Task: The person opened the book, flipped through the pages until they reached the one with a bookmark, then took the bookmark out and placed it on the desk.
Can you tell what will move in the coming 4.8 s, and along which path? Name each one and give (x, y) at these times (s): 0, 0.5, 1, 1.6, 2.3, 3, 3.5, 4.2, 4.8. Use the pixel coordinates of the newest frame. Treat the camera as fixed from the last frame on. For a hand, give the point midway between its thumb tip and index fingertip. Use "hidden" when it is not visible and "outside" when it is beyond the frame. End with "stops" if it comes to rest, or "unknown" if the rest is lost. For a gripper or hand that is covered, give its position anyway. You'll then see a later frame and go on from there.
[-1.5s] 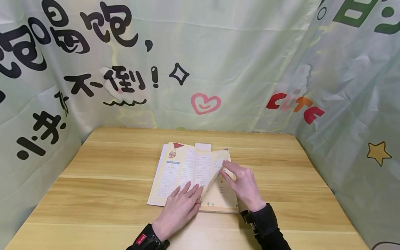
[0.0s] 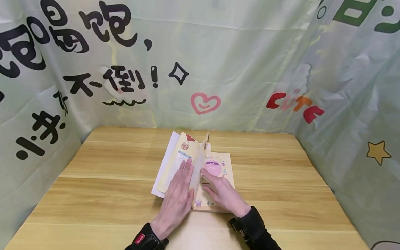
left hand: (195, 179) (190, 176) (182, 177) (191, 189) (195, 193) (201, 199) stops
right hand: (205, 180) (201, 187) (199, 195) (197, 197) (200, 199) (201, 201) (202, 204) (209, 207) (217, 203)

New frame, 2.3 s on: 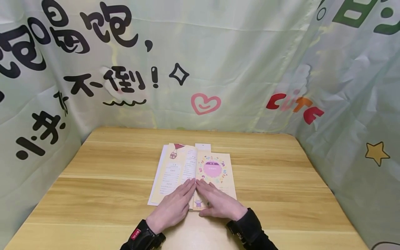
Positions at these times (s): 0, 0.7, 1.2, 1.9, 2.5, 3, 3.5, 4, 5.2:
left hand: (195, 194) (201, 199) stops
right hand: (200, 199) (201, 202) (202, 204) (209, 208) (217, 204) (225, 199) (227, 195) (227, 187) (216, 169)

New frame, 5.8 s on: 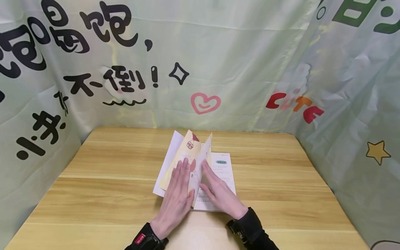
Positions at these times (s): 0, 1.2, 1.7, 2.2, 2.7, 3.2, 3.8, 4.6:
beige paper bookmark: (203, 147) (203, 147) (203, 147) (203, 147) (203, 147) (203, 147) (203, 147) (203, 165)
left hand: (193, 179) (191, 189) (194, 190) stops
right hand: (205, 175) (199, 190) (198, 192) (199, 192) (203, 185) (210, 175) (214, 166) (217, 161)

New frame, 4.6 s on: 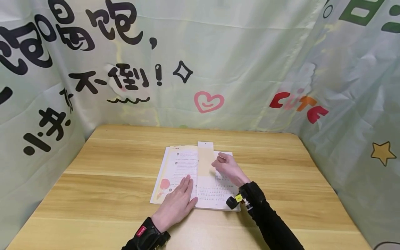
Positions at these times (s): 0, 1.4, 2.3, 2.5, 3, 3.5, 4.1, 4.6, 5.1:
beige paper bookmark: (206, 163) (206, 163) (208, 163) (211, 163) (221, 162) (232, 160) (242, 159) (246, 161) (246, 161)
right hand: (220, 160) (214, 161) (219, 161) (221, 160) (232, 160) (243, 157) (252, 157) (257, 158) (257, 160)

